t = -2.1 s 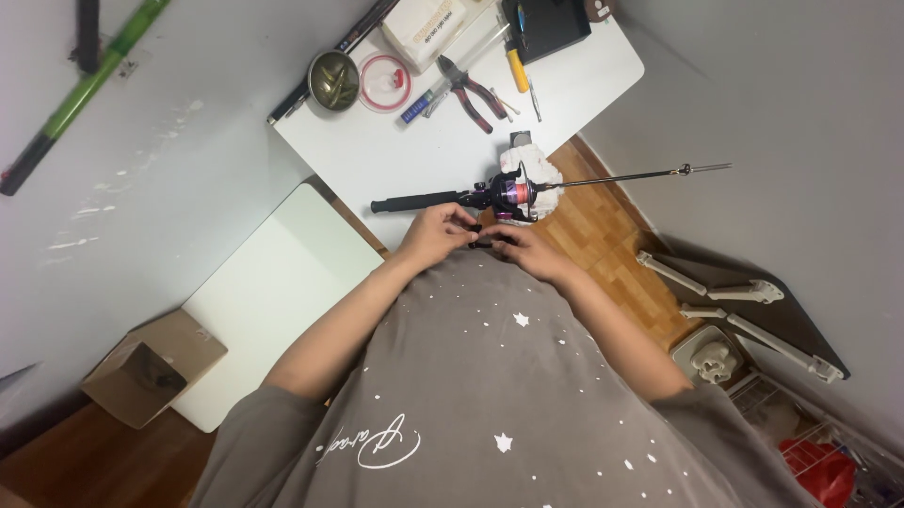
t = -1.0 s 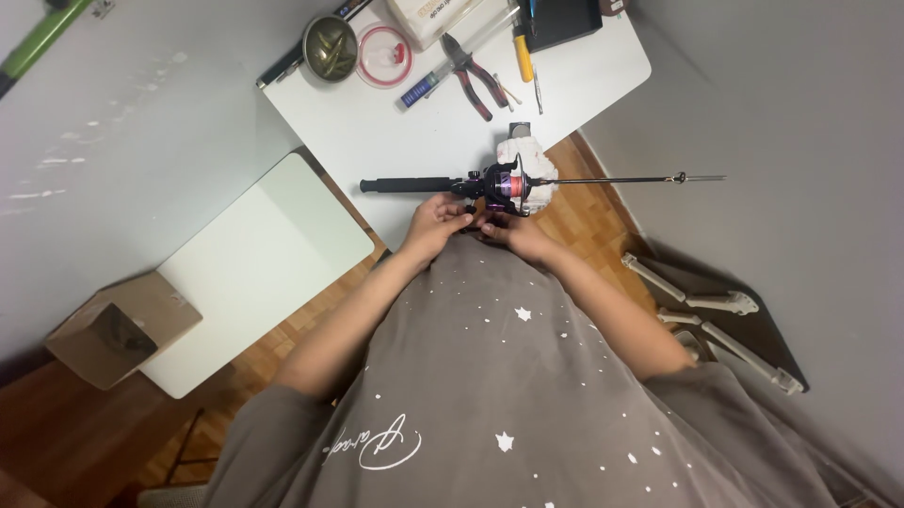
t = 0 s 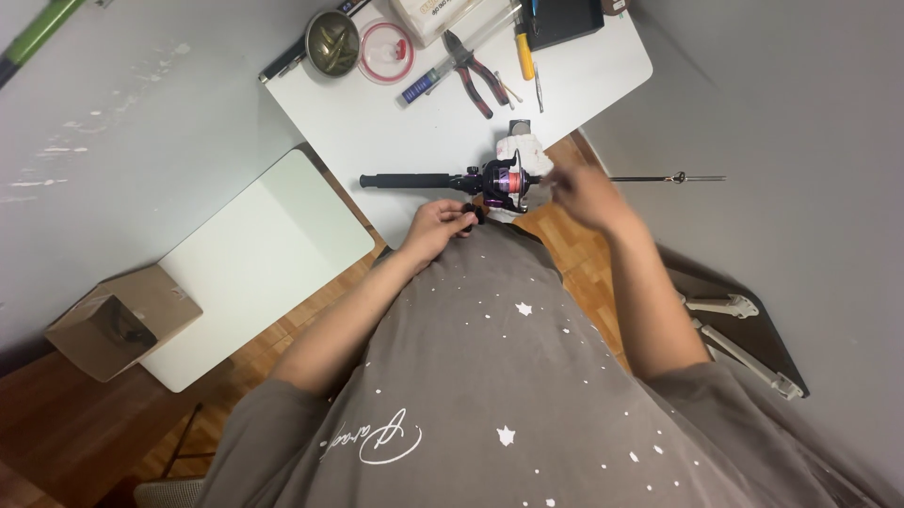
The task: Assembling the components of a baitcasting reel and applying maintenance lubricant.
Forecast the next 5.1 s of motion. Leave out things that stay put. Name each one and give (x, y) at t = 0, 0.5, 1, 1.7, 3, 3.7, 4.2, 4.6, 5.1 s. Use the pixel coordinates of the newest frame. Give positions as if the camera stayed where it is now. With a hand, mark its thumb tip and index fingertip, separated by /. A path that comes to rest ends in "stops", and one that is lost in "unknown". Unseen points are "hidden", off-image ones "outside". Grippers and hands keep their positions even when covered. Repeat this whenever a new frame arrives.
left hand: (469, 216)/(470, 210) (473, 216)/(470, 210) (469, 215)/(464, 210) (470, 215)/(466, 208) (467, 212)/(465, 206) (476, 232)/(470, 202) (485, 228)/(477, 207) stops
right hand: (552, 198)/(543, 193) (477, 166)/(468, 162) (468, 172)/(471, 167) (460, 177)/(469, 170) (464, 169)/(468, 165) (470, 164)/(485, 160) stops

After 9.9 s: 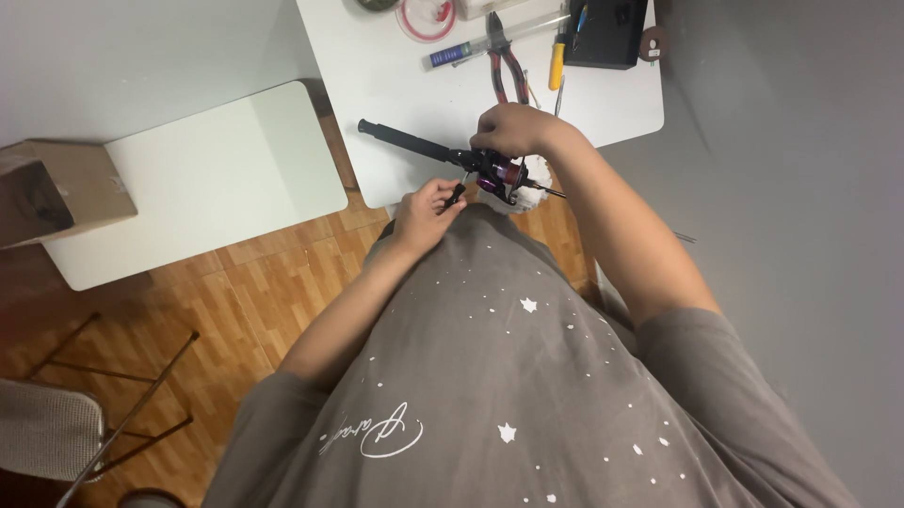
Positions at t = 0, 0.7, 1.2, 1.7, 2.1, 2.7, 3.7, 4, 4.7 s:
black reel crank handle: (455, 195) (433, 194) (427, 201) (433, 192) (449, 193) (454, 192) (458, 199) (459, 200) (454, 192)
left hand: (463, 203)/(456, 183) (444, 205)/(433, 181) (433, 198)/(433, 186) (445, 199)/(436, 182) (465, 201)/(449, 182) (468, 200)/(455, 181) (462, 194)/(462, 182) (460, 195)/(460, 182) (468, 202)/(454, 184)
right hand: (474, 142)/(486, 140) (448, 141)/(461, 139) (448, 144)/(463, 143) (455, 146)/(473, 145) (459, 140)/(478, 139) (479, 140)/(481, 138) stops

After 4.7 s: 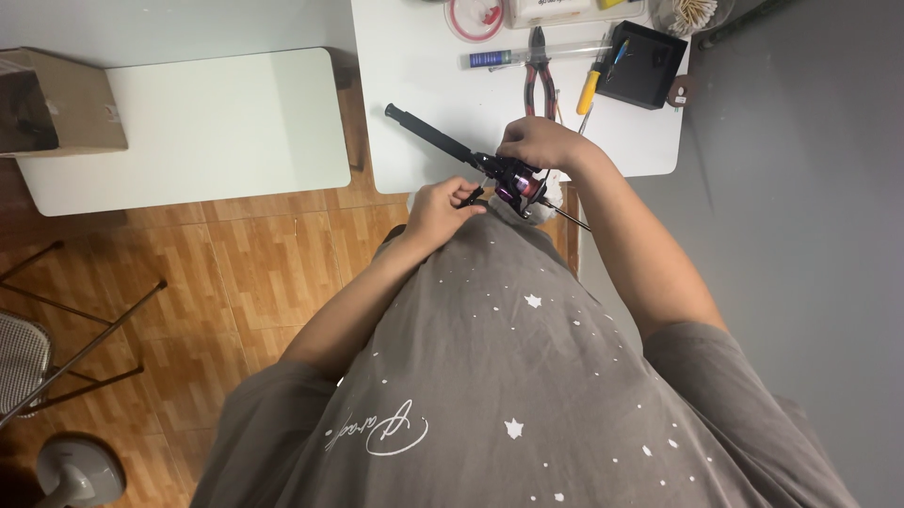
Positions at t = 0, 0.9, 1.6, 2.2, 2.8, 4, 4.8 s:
left hand: (484, 210)/(473, 190) (489, 210)/(480, 183) (481, 192)/(476, 183) (479, 182)/(470, 183) (476, 191)/(482, 179) (468, 212)/(474, 179) (474, 204)/(471, 172)
right hand: (501, 155)/(507, 155) (493, 148)/(514, 154) (492, 147)/(513, 154) (492, 147)/(510, 153) (491, 148)/(509, 153) (490, 146)/(510, 153) (488, 137)/(508, 143)

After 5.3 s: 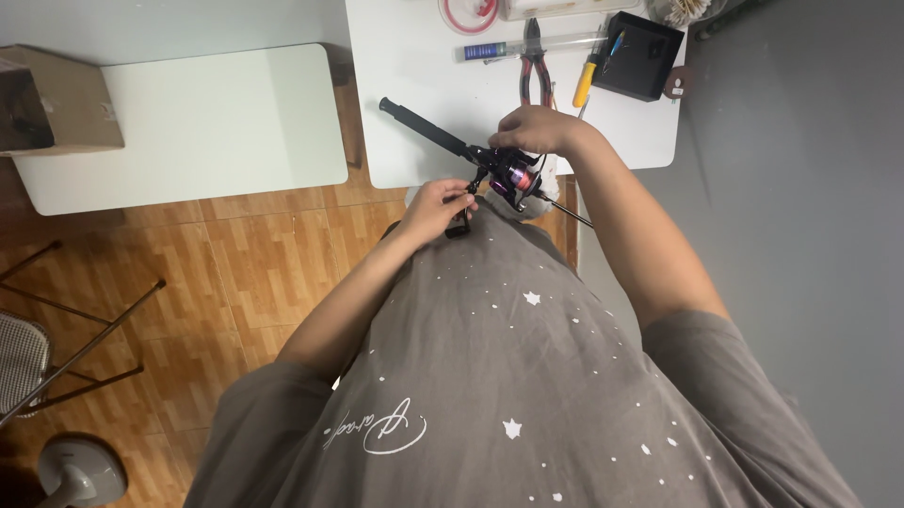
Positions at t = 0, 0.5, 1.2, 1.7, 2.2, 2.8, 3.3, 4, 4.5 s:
left hand: (471, 197)/(474, 190) (470, 194)/(470, 183) (485, 154)/(487, 137) (488, 157)/(489, 144) stops

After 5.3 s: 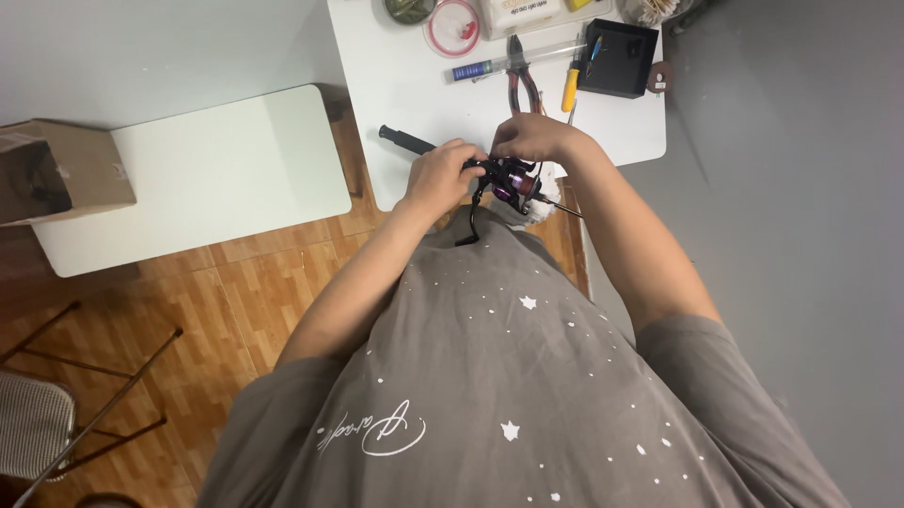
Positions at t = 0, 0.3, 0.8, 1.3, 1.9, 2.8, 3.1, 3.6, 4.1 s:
black reel crank handle: (472, 216) (472, 216) (472, 216) (463, 218) (460, 217) (439, 208) (444, 202) stops
left hand: (483, 171)/(482, 159) (481, 170)/(480, 158) (479, 171)/(478, 158) (468, 193)/(457, 188) (476, 247)/(465, 231) (426, 212)/(421, 200) (434, 207)/(431, 198) (437, 209)/(434, 199) (439, 213)/(434, 204)
right hand: (499, 154)/(496, 151) (490, 153)/(501, 146) (491, 157)/(492, 156) (488, 156)/(486, 156) (468, 159)/(482, 160) (525, 127)/(510, 151) (550, 141)/(530, 155) (552, 157)/(534, 168) (550, 158)/(532, 168)

